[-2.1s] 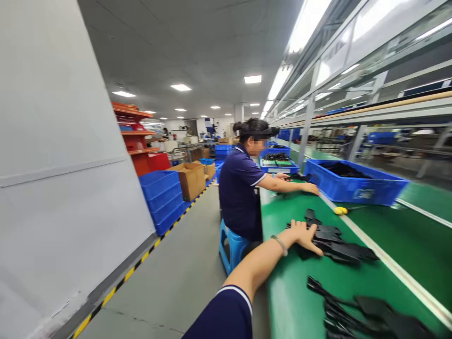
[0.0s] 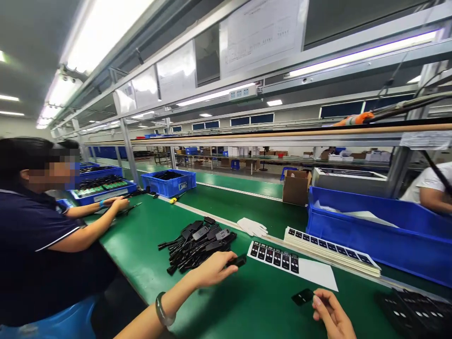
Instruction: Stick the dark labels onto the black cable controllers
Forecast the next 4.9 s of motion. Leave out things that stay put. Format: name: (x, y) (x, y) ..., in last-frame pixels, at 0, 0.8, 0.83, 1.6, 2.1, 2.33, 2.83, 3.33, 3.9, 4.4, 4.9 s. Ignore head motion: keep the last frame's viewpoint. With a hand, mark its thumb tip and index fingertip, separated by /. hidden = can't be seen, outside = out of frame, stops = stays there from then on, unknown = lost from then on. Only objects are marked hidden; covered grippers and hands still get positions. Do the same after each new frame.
black cable controller: (237, 262) (300, 296) (300, 297) (307, 304) (308, 306) (308, 307) (308, 308) (303, 303) (301, 298) hidden hidden
dark button label: (302, 297) (322, 298) (320, 299) (308, 304) (309, 306) (309, 306) (309, 309) (303, 303) (301, 298) hidden hidden
left hand: (239, 269)/(241, 266) (308, 326)/(308, 303) (309, 328)/(309, 305) (317, 338)/(316, 314) (318, 337)/(318, 316) (318, 338)/(318, 316) (319, 338)/(318, 316) (302, 298)/(312, 310) (306, 301)/(305, 297) unknown
right hand: (318, 294)/(316, 295) (332, 295)/(331, 299) (330, 296)/(330, 299) (312, 299)/(314, 306) (311, 299)/(313, 306) (311, 300)/(314, 306) (310, 301)/(314, 307) (304, 310)/(305, 292) (306, 307)/(300, 286) unknown

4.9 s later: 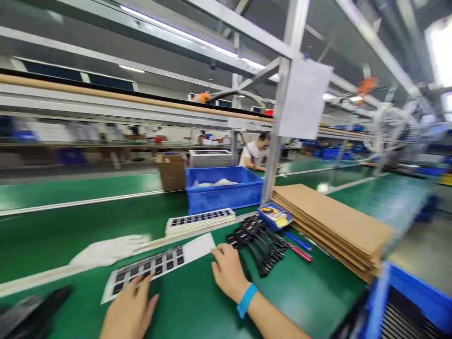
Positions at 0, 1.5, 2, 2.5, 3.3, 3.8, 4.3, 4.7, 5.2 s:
black cable controller: hidden hidden hidden (173, 305) (187, 310) (188, 311) (188, 311) (179, 307) (175, 297)
dark button label: (180, 255) hidden hidden hidden (184, 309) (187, 309) (187, 310) (176, 308) (172, 298)

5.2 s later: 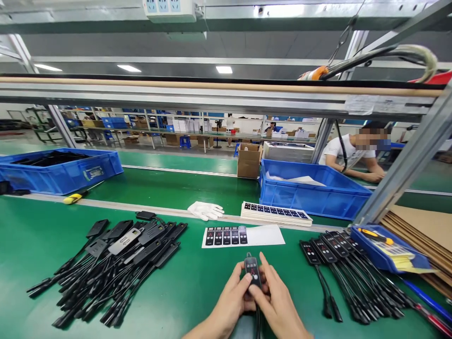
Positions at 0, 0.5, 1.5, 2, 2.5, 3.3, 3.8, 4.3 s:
black cable controller: (252, 272) (309, 254) (304, 254) stops
black cable controller: hidden hidden (138, 238) (192, 232) (255, 282) (263, 284) (265, 285) (258, 281)
dark button label: (252, 272) hidden hidden (301, 255) stops
dark button label: (243, 235) (243, 235) (256, 251) (266, 263) (271, 278) (264, 288) (265, 289) (258, 283)
left hand: (254, 271)/(257, 265) (230, 260)/(230, 243) (152, 240)/(157, 237) (205, 232)/(200, 228) (260, 302)/(255, 278) (269, 310)/(263, 281) (270, 311)/(264, 281) (257, 284)/(258, 276)
right hand: (256, 284)/(256, 256) (297, 257)/(290, 244) unknown

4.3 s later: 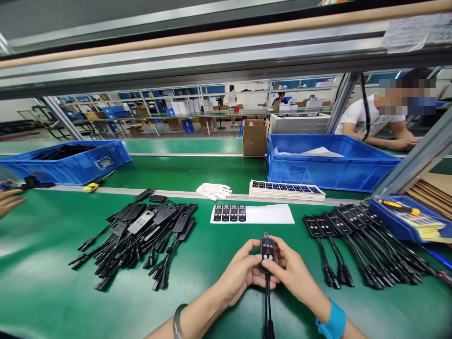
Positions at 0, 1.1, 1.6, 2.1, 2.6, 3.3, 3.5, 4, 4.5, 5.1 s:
black cable controller: (268, 255) (310, 228) (303, 229) stops
black cable controller: (182, 222) (182, 222) (182, 222) (178, 218) (248, 241) (270, 260) (270, 259) (271, 260) (272, 262) (262, 249)
dark button label: (268, 255) hidden (303, 229) stops
dark button label: (242, 214) (242, 214) (241, 217) (272, 236) (281, 240) (272, 259) (272, 259) (273, 260) (273, 262) (262, 249)
left hand: (267, 256)/(268, 249) (236, 235)/(235, 220) (234, 235)/(234, 226) (180, 221)/(179, 219) (258, 243)/(255, 240) (279, 286)/(276, 257) (277, 282)/(276, 257) (276, 284)/(277, 256) (274, 287)/(276, 259) (260, 245)/(267, 247)
right hand: (265, 258)/(263, 239) (301, 227)/(298, 216) (244, 208)/(243, 212) (284, 231)/(283, 232) (292, 232)/(289, 231) (276, 244)/(275, 247) (276, 244)/(275, 247) (275, 245)/(275, 248) (273, 244)/(277, 240) (263, 258)/(263, 232)

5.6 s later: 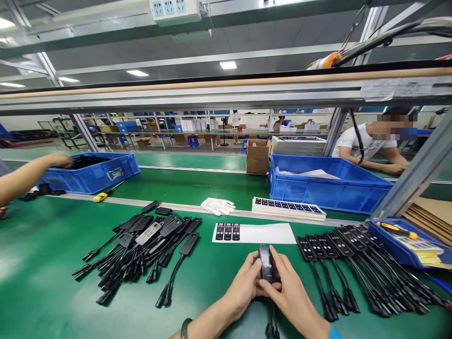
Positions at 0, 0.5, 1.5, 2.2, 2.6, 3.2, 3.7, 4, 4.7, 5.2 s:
black cable controller: (267, 265) (292, 247) hidden (294, 245) stops
black cable controller: (189, 245) (189, 245) (226, 236) (269, 271) (270, 271) (271, 271) (272, 272) (272, 272) (265, 264) (265, 263)
dark button label: (267, 265) hidden hidden (294, 245) stops
dark button label: (236, 232) (236, 232) hidden (272, 270) (272, 270) (273, 271) (274, 272) (274, 272) (265, 263) (265, 263)
left hand: (263, 258)/(267, 256) (226, 254)/(227, 234) (226, 245)/(224, 238) (272, 292)/(269, 267) (271, 295)/(269, 267) (275, 292)/(271, 268) (278, 288)/(271, 271) (279, 287)/(271, 270) (263, 256)/(265, 261) (261, 254)/(265, 256)
right hand: (265, 275)/(266, 247) (276, 241)/(269, 228) unknown

